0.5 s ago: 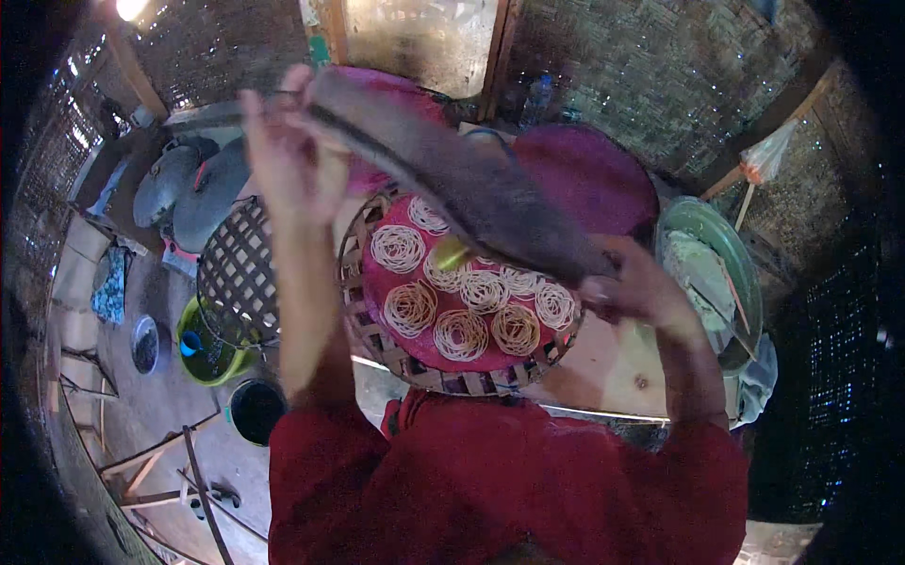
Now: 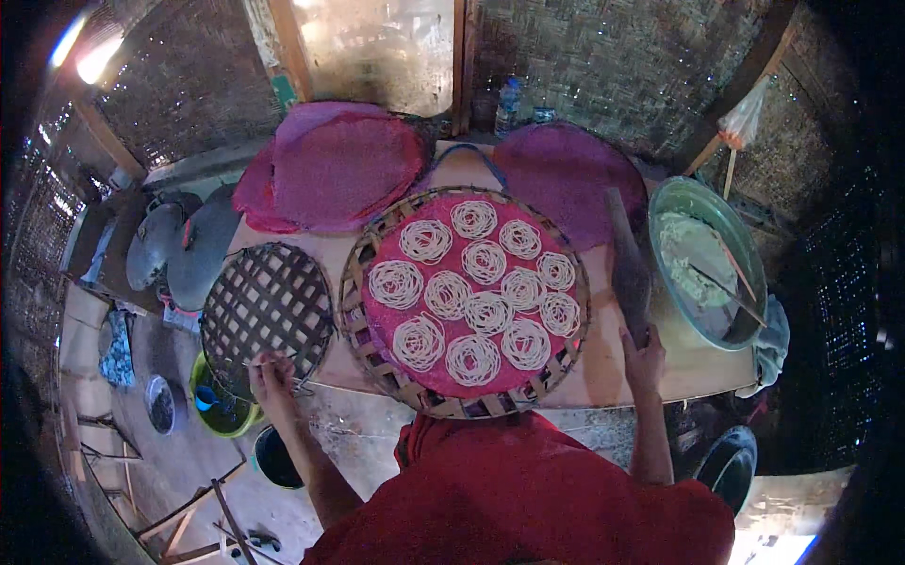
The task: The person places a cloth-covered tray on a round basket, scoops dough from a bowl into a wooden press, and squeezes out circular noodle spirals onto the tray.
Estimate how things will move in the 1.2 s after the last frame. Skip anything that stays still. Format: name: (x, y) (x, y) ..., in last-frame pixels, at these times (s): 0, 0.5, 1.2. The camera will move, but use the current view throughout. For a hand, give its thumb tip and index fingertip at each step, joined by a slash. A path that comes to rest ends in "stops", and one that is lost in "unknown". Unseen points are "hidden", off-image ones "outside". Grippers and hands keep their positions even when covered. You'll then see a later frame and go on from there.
wooden noodle press: (629, 275) (612, 312) (610, 315)
left hand: (260, 356)/(264, 349) (333, 319)/(328, 311) (266, 389)/(265, 384)
right hand: (624, 332)/(644, 319) (610, 353)/(630, 346) (623, 320)/(638, 304)

